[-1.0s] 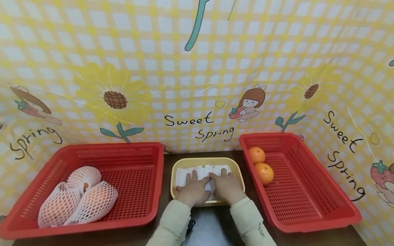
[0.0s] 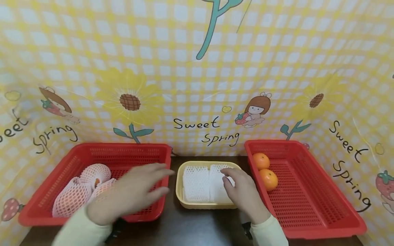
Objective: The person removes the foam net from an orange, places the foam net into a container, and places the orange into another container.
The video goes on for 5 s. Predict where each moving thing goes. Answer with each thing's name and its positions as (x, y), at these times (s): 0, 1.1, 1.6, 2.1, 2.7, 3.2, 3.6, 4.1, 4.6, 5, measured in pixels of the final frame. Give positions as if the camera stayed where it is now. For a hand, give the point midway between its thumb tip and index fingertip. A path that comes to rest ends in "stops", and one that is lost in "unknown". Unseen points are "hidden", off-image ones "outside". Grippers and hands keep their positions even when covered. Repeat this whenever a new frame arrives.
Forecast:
orange: (95, 177) hidden hidden (105, 167) (118, 153) (153, 174) (169, 182) (184, 189) (196, 193) (201, 197)
white foam net: (95, 175) hidden hidden (105, 168) (122, 154) (157, 176) (176, 184) (191, 192) (197, 197) (198, 199)
right hand: (215, 173) (216, 180) (215, 181) (215, 183) (212, 185) (195, 199) (198, 198) (206, 197) (195, 206) (196, 203)

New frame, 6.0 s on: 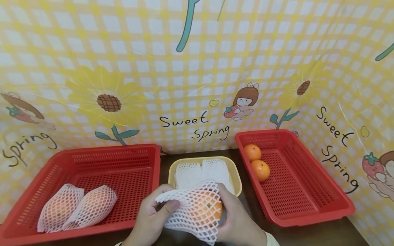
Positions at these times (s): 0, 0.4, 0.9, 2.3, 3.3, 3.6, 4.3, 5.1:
orange: (205, 207) (230, 197) (259, 178) (268, 188) (268, 188) (270, 191) stops
white foam net: (191, 211) (186, 210) (183, 215) (185, 219) (186, 220) (189, 225) (188, 234) (188, 222)
left hand: (173, 198) (167, 197) (164, 202) (167, 206) (169, 206) (176, 209) (189, 209) (181, 204)
right hand: (194, 206) (220, 192) (245, 173) (255, 187) (257, 188) (255, 180) (191, 232) (187, 211)

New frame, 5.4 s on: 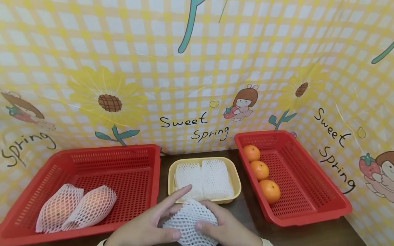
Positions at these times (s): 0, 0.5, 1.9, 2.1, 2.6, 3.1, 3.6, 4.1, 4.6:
white foam net: (191, 223) (204, 191) (200, 181) (200, 182) (198, 181) (195, 182) (196, 185) stops
left hand: (180, 203) (177, 183) (179, 175) (181, 181) (181, 189) (181, 185) (182, 185) (181, 184) (180, 183)
right hand: (188, 213) (197, 193) (189, 174) (188, 181) stops

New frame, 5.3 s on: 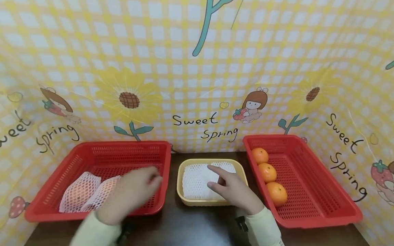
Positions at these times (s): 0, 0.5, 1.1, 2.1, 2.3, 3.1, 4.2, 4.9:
orange: (110, 189) (116, 190) (126, 183) (151, 174) (161, 183) (184, 190) (200, 183) (218, 173)
white foam net: (103, 191) (112, 192) (126, 184) (149, 175) (160, 184) (183, 191) (185, 186) (185, 180)
left hand: (155, 178) (116, 180) (129, 180) (146, 172) (157, 180) (177, 188) (179, 177) (176, 176)
right hand: (201, 174) (198, 179) (198, 182) (190, 190) (186, 188) (192, 183) (194, 181) (212, 162)

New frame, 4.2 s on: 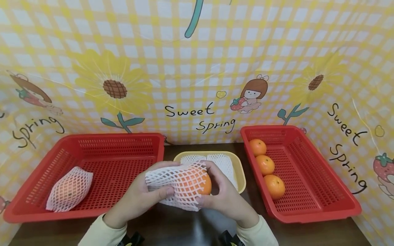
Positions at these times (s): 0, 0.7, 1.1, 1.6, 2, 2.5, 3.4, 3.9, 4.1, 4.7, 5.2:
orange: (195, 183) (215, 172) (249, 159) (279, 135) (278, 143) (273, 147) stops
white foam net: (178, 185) (179, 178) (174, 182) (173, 184) (172, 187) (173, 187) (177, 193) (188, 212) (190, 214) (205, 204) (210, 173)
left hand: (172, 175) (169, 174) (164, 174) (164, 177) (163, 179) (164, 179) (169, 183) (184, 188) (188, 190) (185, 172) (195, 171)
right hand: (188, 180) (208, 158) (241, 150) (268, 129) (266, 140) (263, 142) (268, 140) (233, 169) (210, 210) (203, 200) (212, 168)

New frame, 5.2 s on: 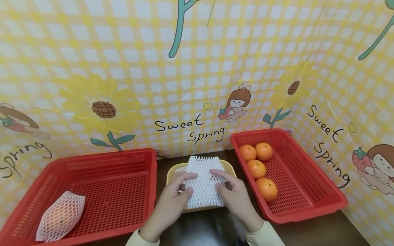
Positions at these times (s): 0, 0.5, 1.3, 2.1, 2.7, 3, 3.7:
white foam net: (204, 182) (193, 180) (190, 184) stops
left hand: (189, 181) (177, 175) (175, 191) (176, 190) (176, 186) (177, 186) (176, 189)
right hand: (206, 177) (195, 172) (188, 185) (188, 192) (188, 193) (189, 193) (185, 189)

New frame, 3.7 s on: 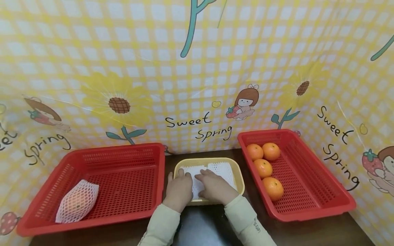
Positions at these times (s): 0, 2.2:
orange: (78, 202) (98, 186)
white foam net: (78, 201) (100, 187)
left hand: (183, 183) (98, 176)
right hand: (192, 184) (195, 176)

